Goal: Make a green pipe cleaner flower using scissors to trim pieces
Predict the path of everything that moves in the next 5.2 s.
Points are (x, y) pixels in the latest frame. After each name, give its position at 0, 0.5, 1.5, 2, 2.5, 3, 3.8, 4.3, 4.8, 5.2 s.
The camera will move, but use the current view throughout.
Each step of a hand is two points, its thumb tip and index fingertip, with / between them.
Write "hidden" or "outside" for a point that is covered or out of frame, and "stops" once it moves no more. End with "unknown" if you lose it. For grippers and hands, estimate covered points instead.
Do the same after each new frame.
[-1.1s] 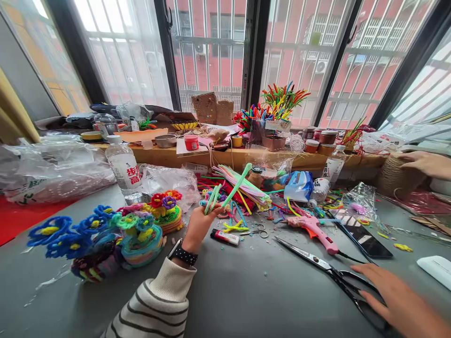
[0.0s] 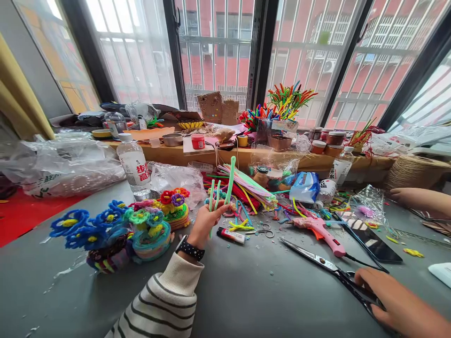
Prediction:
large black-handled scissors: (340, 275) (324, 259) (281, 215) (283, 213) (294, 207) (302, 208) (300, 205) (298, 211) (292, 211) (285, 217)
light green pipe cleaner: (230, 188) (234, 190) (235, 193) (234, 191) (249, 198) (252, 209) (252, 203) (243, 203) (219, 195) (220, 203)
light green pipe cleaner piece: hidden hidden hidden hidden hidden hidden hidden (262, 195) (248, 205) (248, 205)
left hand: (230, 205)/(228, 203) (228, 204)/(225, 202) (227, 203)/(225, 207) (225, 202)/(223, 203) (231, 208)/(232, 208) (231, 213)/(240, 218) (233, 211)/(235, 211) (232, 210)/(231, 210) (226, 201)/(226, 206) (224, 200)/(227, 200)

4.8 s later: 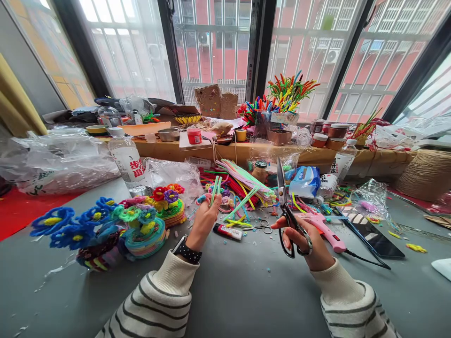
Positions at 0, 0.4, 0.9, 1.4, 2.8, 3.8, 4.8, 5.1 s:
large black-handled scissors: (285, 209) (277, 216) (277, 216) (275, 215) (263, 226) (265, 227) (264, 224) (264, 223)
light green pipe cleaner: (215, 192) (215, 199) (219, 194) (227, 213) (237, 205) (238, 202) stops
left hand: (221, 197)/(222, 203) (219, 196)/(222, 196) (220, 198)/(222, 199) (229, 204)/(228, 202) (237, 211)/(238, 207) (226, 209)/(237, 202) stops
right hand: (283, 229)/(278, 226) (287, 237)/(269, 230) (285, 234)/(267, 229) (288, 237)/(266, 231) (307, 251)/(262, 252) (295, 260)/(263, 247) (288, 245)/(268, 248) (288, 245)/(269, 250)

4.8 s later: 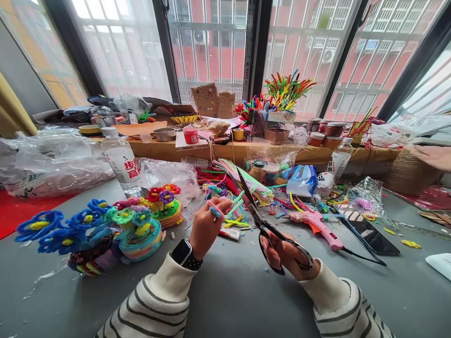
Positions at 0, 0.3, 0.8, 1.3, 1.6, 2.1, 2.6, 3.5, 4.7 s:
large black-handled scissors: (262, 223) (261, 223) (260, 226) (260, 226) (260, 228) (260, 222) (264, 223) (325, 260) (330, 263)
light green pipe cleaner: (235, 201) (235, 201) (234, 200) (235, 200) (235, 200) (238, 204) (238, 204) (228, 197) (247, 212)
left hand: (224, 209)/(235, 203) (223, 208)/(234, 203) (222, 205)/(231, 203) (225, 206)/(231, 203) (225, 206)/(230, 203) (225, 211)/(237, 208) (223, 208)/(233, 206) (219, 204)/(224, 203) (228, 212)/(234, 212)
right hand: (286, 244)/(266, 248) (286, 245)/(267, 250) (282, 251)/(262, 253) (284, 249)/(266, 255) (282, 253)/(265, 257) (290, 243)/(267, 250) (270, 241)/(272, 252) (352, 285)/(338, 270) (265, 200)/(259, 202)

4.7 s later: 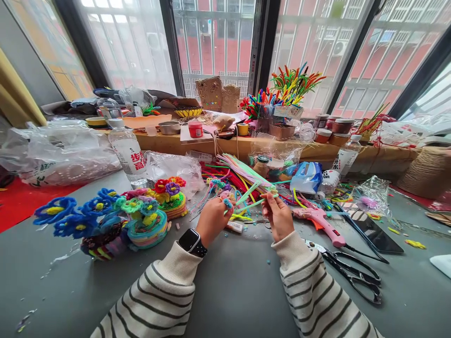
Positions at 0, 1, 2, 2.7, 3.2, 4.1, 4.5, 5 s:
light green pipe cleaner: (250, 206) (251, 209) (243, 208) (244, 215) (244, 217) (249, 221) (244, 208) (243, 211)
left hand: (232, 206)/(236, 206) (239, 206)/(239, 206) (241, 208)/(240, 210) (244, 213)/(239, 216) (244, 214)/(238, 224) (247, 221)/(247, 220) (244, 214)/(239, 209) (243, 210)/(242, 211)
right hand: (268, 194)/(262, 196) (269, 197)/(265, 198) (248, 211)/(245, 215) (246, 213)/(247, 220) (246, 214)/(247, 220) (255, 205)/(251, 212) (252, 208)/(248, 210) (248, 213)/(244, 214)

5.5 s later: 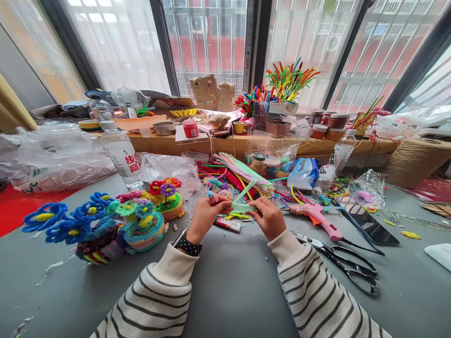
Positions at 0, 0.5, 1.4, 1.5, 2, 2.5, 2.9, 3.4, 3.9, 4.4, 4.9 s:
light green pipe cleaner: (241, 207) (241, 206) (239, 208) (240, 208) (237, 212) (238, 213) (240, 201) (249, 203) (248, 208) (239, 207) (241, 206)
left hand: (234, 202)/(231, 203) (232, 201)/(229, 203) (232, 203)/(230, 205) (232, 202)/(230, 204) (237, 202)/(237, 201) (211, 187)/(215, 193) (229, 201)/(227, 209) (243, 210)/(240, 220) (237, 204)/(236, 208) (236, 206)/(235, 199) (234, 203)/(233, 204)
right hand: (247, 209)/(247, 205) (250, 207)/(247, 201) (248, 209)/(248, 211) (248, 209)/(247, 211) (242, 213)/(240, 214) (246, 212)/(242, 212) (254, 204)/(250, 203) (247, 203)/(246, 205) (260, 195)/(260, 197) (243, 208)/(244, 216) (242, 212)/(245, 200)

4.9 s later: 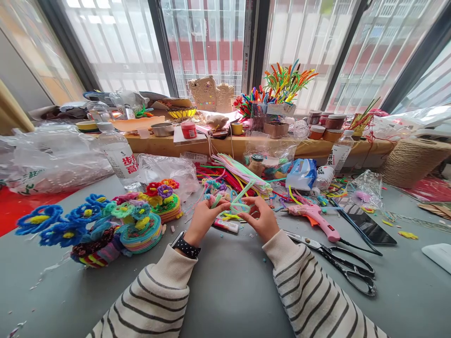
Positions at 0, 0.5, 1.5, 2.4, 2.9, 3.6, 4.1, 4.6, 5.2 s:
left hand: (231, 204)/(231, 205) (230, 204)/(229, 205) (229, 199)/(231, 207) (237, 211)/(234, 213) (236, 212)/(229, 213) (234, 210)/(232, 210) (233, 207)/(235, 202) (237, 211)/(237, 213) (243, 214)/(241, 214)
right hand: (239, 213)/(242, 201) (242, 212)/(238, 208) (244, 206)/(242, 207) (236, 215)/(235, 216) (236, 217)/(230, 217) (234, 216)/(238, 214) (242, 213)/(241, 212) (244, 210)/(242, 207) (243, 210)/(239, 205)

